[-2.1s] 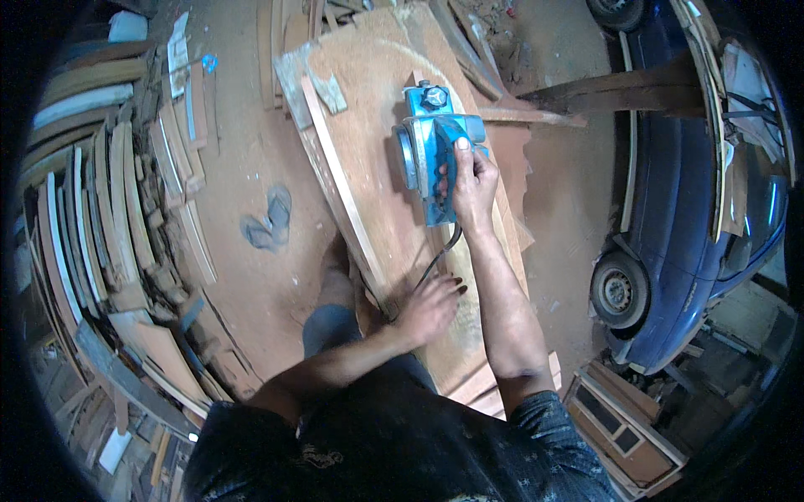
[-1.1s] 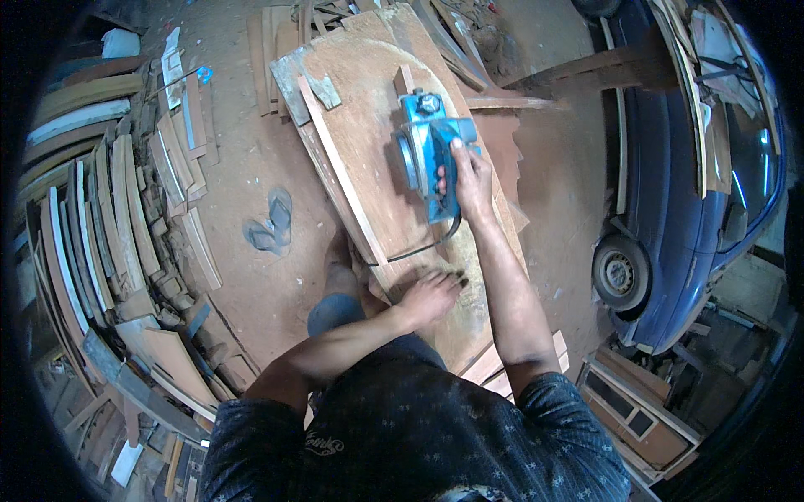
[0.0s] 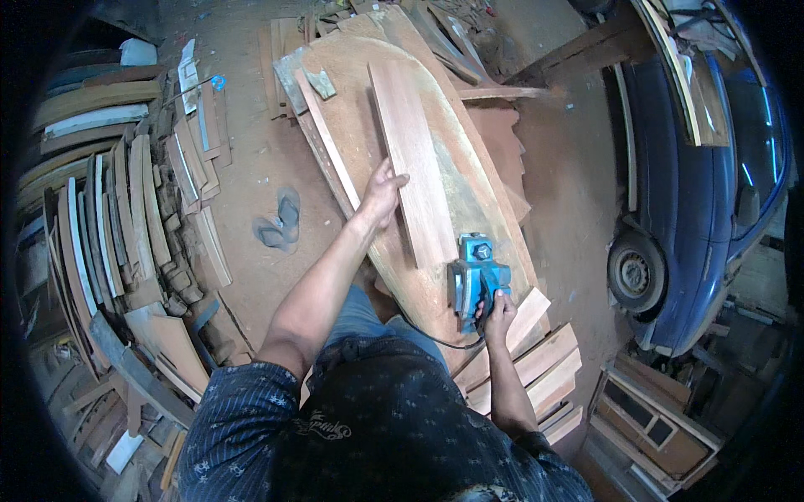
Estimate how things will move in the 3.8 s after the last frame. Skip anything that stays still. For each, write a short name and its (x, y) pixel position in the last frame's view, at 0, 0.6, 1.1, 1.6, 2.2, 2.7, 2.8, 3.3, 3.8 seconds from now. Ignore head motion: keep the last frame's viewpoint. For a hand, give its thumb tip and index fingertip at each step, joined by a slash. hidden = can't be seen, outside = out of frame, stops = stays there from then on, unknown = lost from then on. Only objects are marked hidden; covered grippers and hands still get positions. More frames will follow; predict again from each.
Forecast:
reddish wooden plank: (412, 163) (378, 180) (323, 153) (322, 138) (325, 135) (331, 145) stops
left hand: (405, 177)/(405, 157) (376, 203)/(387, 197) (348, 190)/(344, 178) (349, 169)/(346, 160) (352, 153)/(338, 149) (341, 203)/(339, 194) (331, 227)/(326, 219) (284, 271)/(284, 274) (307, 242)/(299, 240)
right hand: (500, 291)/(488, 302) (405, 261)/(413, 246) (361, 215)/(368, 202) (353, 197)/(362, 186) (351, 186)/(361, 171) (377, 245)/(403, 216) (395, 265)/(420, 241) (415, 303)/(424, 289) outside/(407, 498)

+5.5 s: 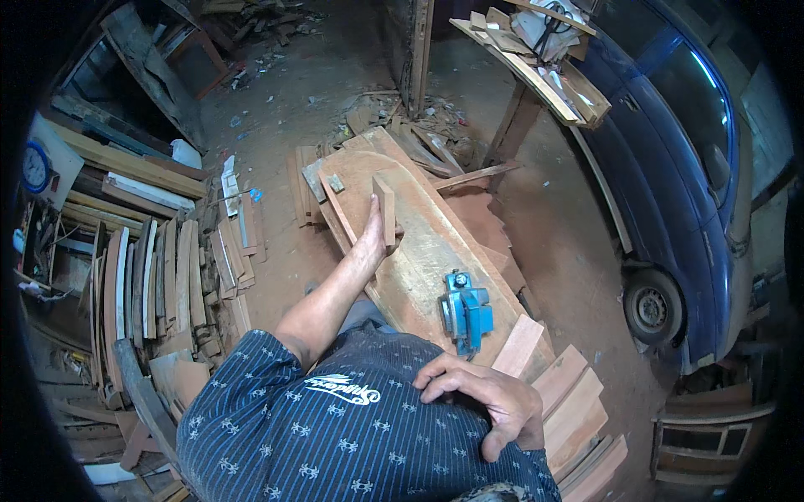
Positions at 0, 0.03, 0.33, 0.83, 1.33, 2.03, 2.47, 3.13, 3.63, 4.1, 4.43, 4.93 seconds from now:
blue electric hand planer: (465, 311) (465, 311) (465, 311) (465, 311) (465, 311) (465, 311) (465, 311) (459, 306) (424, 294) (409, 257) (411, 266) (428, 308)
reddish wooden plank: (386, 211) (386, 210) (391, 211) (386, 213) (411, 217) (388, 206) (395, 219) stops
left hand: (366, 193)/(390, 207) (366, 193)/(391, 207) (375, 189)/(397, 209) (379, 198)/(395, 208) (404, 241)/(411, 246) (400, 214)/(393, 216) (400, 211)/(392, 212) (396, 206)/(391, 204) stops
right hand: (498, 463)/(423, 398) (505, 463)/(427, 400) (507, 462)/(428, 397) (494, 458)/(422, 396) (428, 270)/(442, 261) (401, 252)/(410, 246) (410, 250)/(428, 239) (458, 313)/(465, 309) (425, 313)/(430, 312) (411, 265)/(415, 266) (416, 273)/(417, 282) (435, 321)/(434, 327)

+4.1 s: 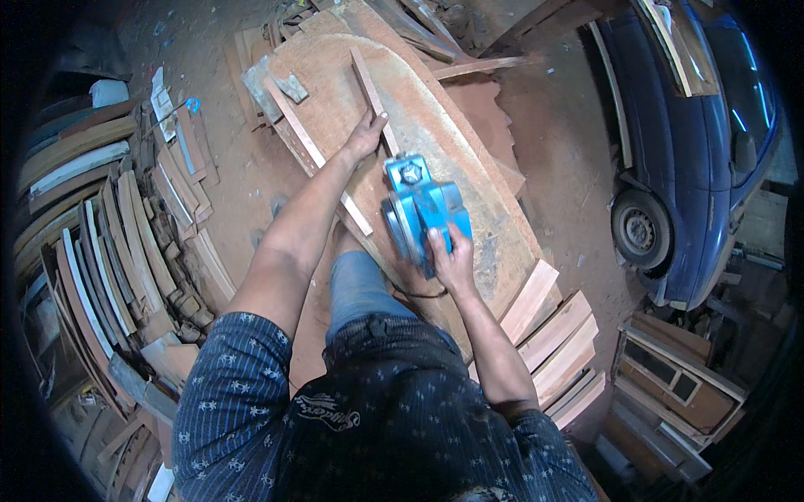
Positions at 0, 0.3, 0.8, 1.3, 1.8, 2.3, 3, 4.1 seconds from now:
blue electric hand planer: (422, 211) (426, 226) (449, 280) (411, 183) (428, 221) (456, 279) (389, 125) (416, 186)
reddish wooden plank: (384, 129) (383, 128) (387, 137) (381, 123) (389, 129) (388, 136) (355, 69) (380, 119)
left hand: (387, 114)/(377, 107) (384, 113)/(374, 106) (386, 113)/(378, 105) (368, 77)/(357, 73) (380, 77)/(371, 77) (372, 75)/(364, 72) (384, 182)/(382, 170) (419, 260)/(423, 246)
right hand: (430, 232)/(431, 225) (438, 248)/(436, 251) (463, 307)/(457, 304) (424, 190)/(420, 203) (444, 240)/(444, 230) (468, 312)/(467, 306) (399, 118)/(399, 137) (426, 194)/(429, 188)

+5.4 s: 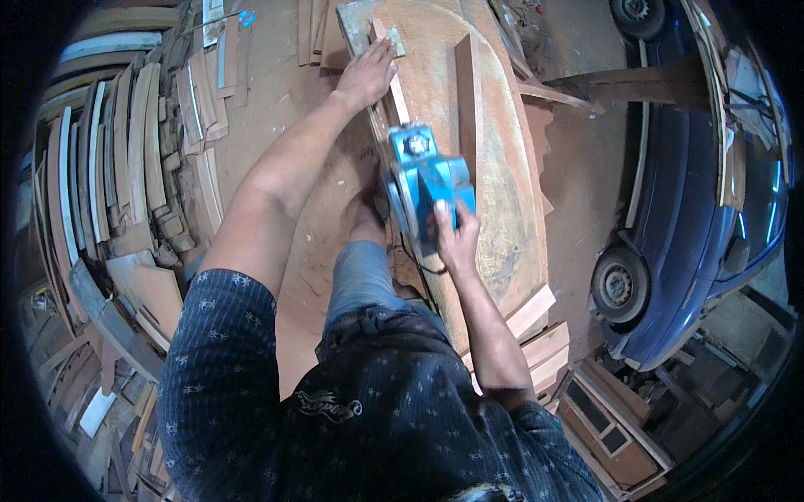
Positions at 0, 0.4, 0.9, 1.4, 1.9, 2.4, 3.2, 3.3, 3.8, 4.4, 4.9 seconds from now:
blue electric hand planer: (426, 186) (423, 166) (454, 285) (423, 179) (378, 36) (389, 72) (456, 288) (454, 280) (430, 205) (411, 135) (387, 77)
reddish wooden plank: (398, 107) (393, 94) (400, 122) (396, 105) (399, 128) (410, 169) (398, 113) (400, 113) (402, 109) (393, 80) (415, 171)
left hand: (395, 68)/(391, 45) (389, 63)/(388, 41) (390, 61)/(389, 39) (387, 64)/(386, 42) (418, 239)/(403, 208) (423, 219)/(411, 202) (413, 226)/(393, 188) (417, 218)/(398, 180) (413, 204)/(407, 175) (419, 211)/(405, 183) (418, 212)/(405, 180)
right hand: (438, 203)/(436, 211) (434, 177)/(431, 183) (465, 319)/(464, 311) (438, 197)/(434, 210) (394, 2)/(390, 30) (402, 50)/(402, 71) (480, 313)/(473, 313) (479, 306)/(471, 307) (459, 218)/(447, 228) (438, 131)/(428, 150) (420, 55)/(408, 82)

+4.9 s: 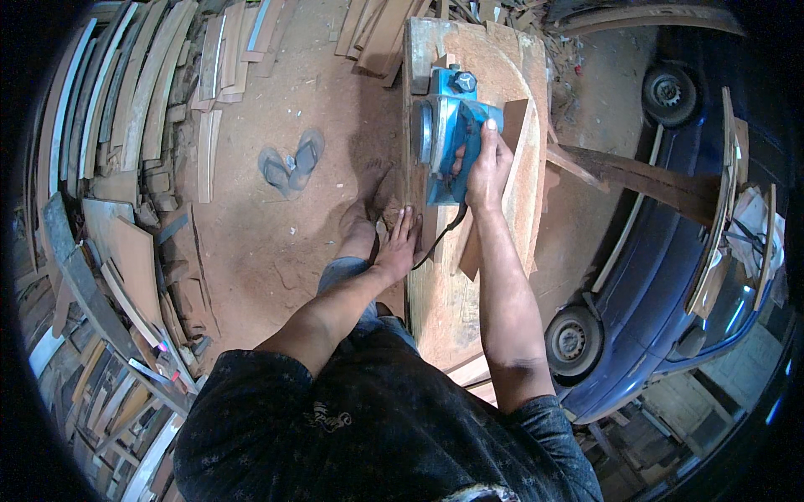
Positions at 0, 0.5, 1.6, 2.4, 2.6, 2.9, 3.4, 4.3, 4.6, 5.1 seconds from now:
blue electric hand planer: (451, 129) (455, 72) (453, 221) (448, 331) (459, 352) (483, 321) (482, 310) (485, 314) (487, 339) (438, 295)
reddish wooden plank: (432, 213) (436, 167) (440, 135) (436, 160) (434, 157) (437, 154) (481, 118) (468, 149) (431, 153) (434, 147)
left hand: (420, 250)/(417, 216) (420, 252)/(417, 218) (418, 249)/(414, 215) (424, 248)/(421, 214) (422, 244)/(401, 210) (438, 252)/(422, 209) (522, 197)/(500, 158) (484, 241)/(461, 189) (421, 250)/(411, 212) (408, 239)/(415, 208)
right hand: (492, 122)/(467, 140) (498, 48)/(471, 72) (481, 236)/(462, 240) (470, 360)/(463, 344) (485, 369)/(473, 362) (507, 338)/(489, 339) (503, 323)/(484, 326) (501, 329)/(486, 329) (508, 362)/(490, 359) (458, 330)/(446, 327)

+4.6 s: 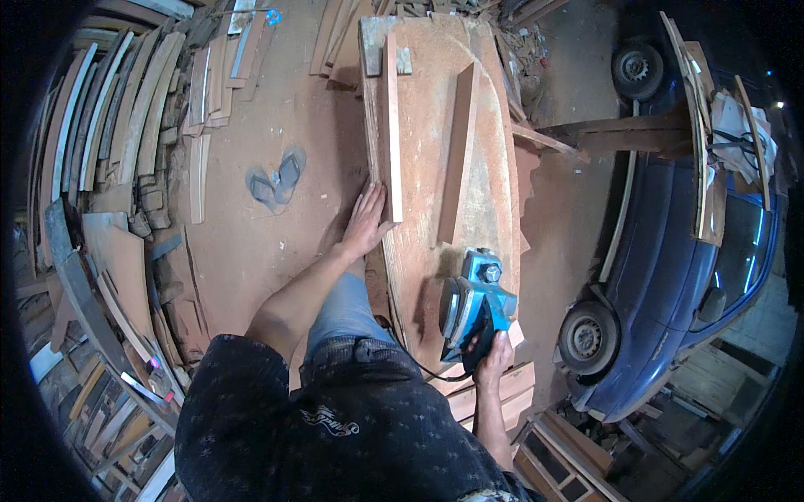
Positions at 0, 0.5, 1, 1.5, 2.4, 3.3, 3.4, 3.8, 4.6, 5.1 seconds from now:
blue electric hand planer: (476, 306) (410, 255) (400, 185) (397, 155) (398, 130) (402, 201) (404, 240) (400, 216) (389, 59) (391, 40)
reddish wooden plank: (391, 125) (395, 124) (401, 119) (396, 99) (396, 81) (397, 121) (398, 122) (396, 124) (398, 154) (398, 133)
right hand: (505, 329)/(484, 331) (435, 288)/(425, 293) (428, 199)/(415, 216) (425, 157)/(414, 177) (424, 122)/(413, 146) (422, 222)/(413, 235) (423, 272)/(417, 277) (419, 239)/(410, 247) (412, 27)/(403, 56) (410, 1)/(401, 26)

